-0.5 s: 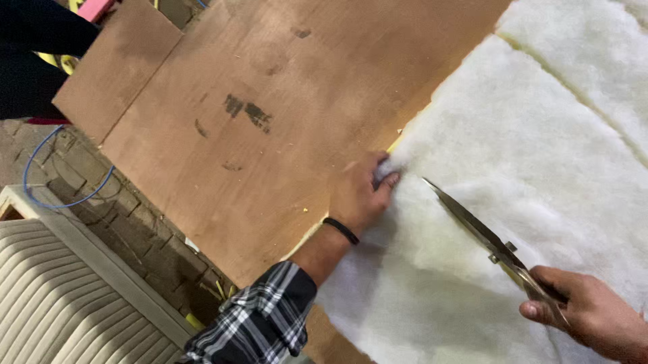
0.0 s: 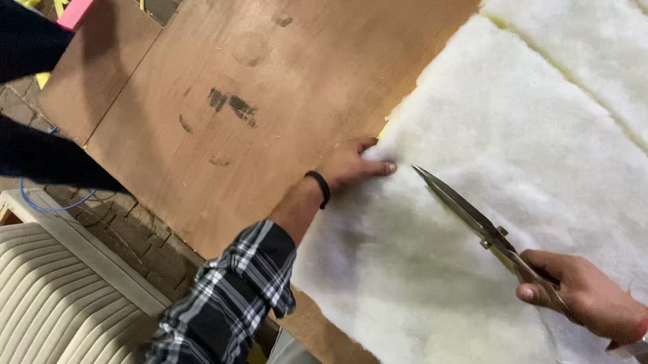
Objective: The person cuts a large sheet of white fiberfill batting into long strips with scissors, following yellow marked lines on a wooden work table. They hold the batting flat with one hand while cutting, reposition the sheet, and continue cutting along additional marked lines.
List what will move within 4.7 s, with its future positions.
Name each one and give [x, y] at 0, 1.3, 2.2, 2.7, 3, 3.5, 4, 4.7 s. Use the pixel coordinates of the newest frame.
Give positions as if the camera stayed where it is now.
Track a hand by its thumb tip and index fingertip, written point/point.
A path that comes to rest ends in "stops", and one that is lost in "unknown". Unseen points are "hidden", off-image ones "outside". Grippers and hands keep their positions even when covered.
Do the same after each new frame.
large metal scissors: [493, 237] [458, 198] [440, 186] [554, 216] [569, 219] [580, 234] stops
white fiberfill batting sheet: [501, 192] [493, 176] [496, 173] [491, 190] [503, 207] [501, 223] [500, 230] [492, 270]
left hand: [392, 169]/[375, 143] [390, 160]/[381, 157] [392, 164]/[384, 160] [374, 160]/[373, 147] [366, 161]/[367, 128] [385, 194]/[388, 175] [376, 190]/[381, 173] [365, 171]/[370, 155]
right hand: [505, 284]/[533, 285] [464, 240]/[505, 248] [444, 225]/[492, 241] [537, 262]/[550, 271] [541, 266]/[568, 253] [394, 225]/[427, 186] [430, 236]/[447, 230] [495, 332]/[486, 337]

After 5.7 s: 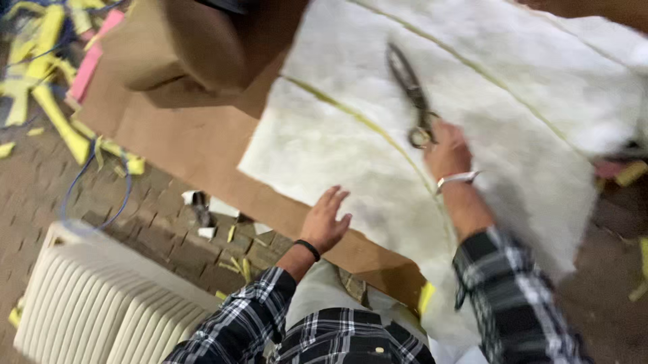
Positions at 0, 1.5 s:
large metal scissors: [416, 97] [385, 284]
white fiberfill batting sheet: [435, 126] [436, 173]
left hand: [348, 216]/[346, 194] [354, 185]/[352, 182]
right hand: [423, 137]/[434, 122] [391, 303]/[389, 306]

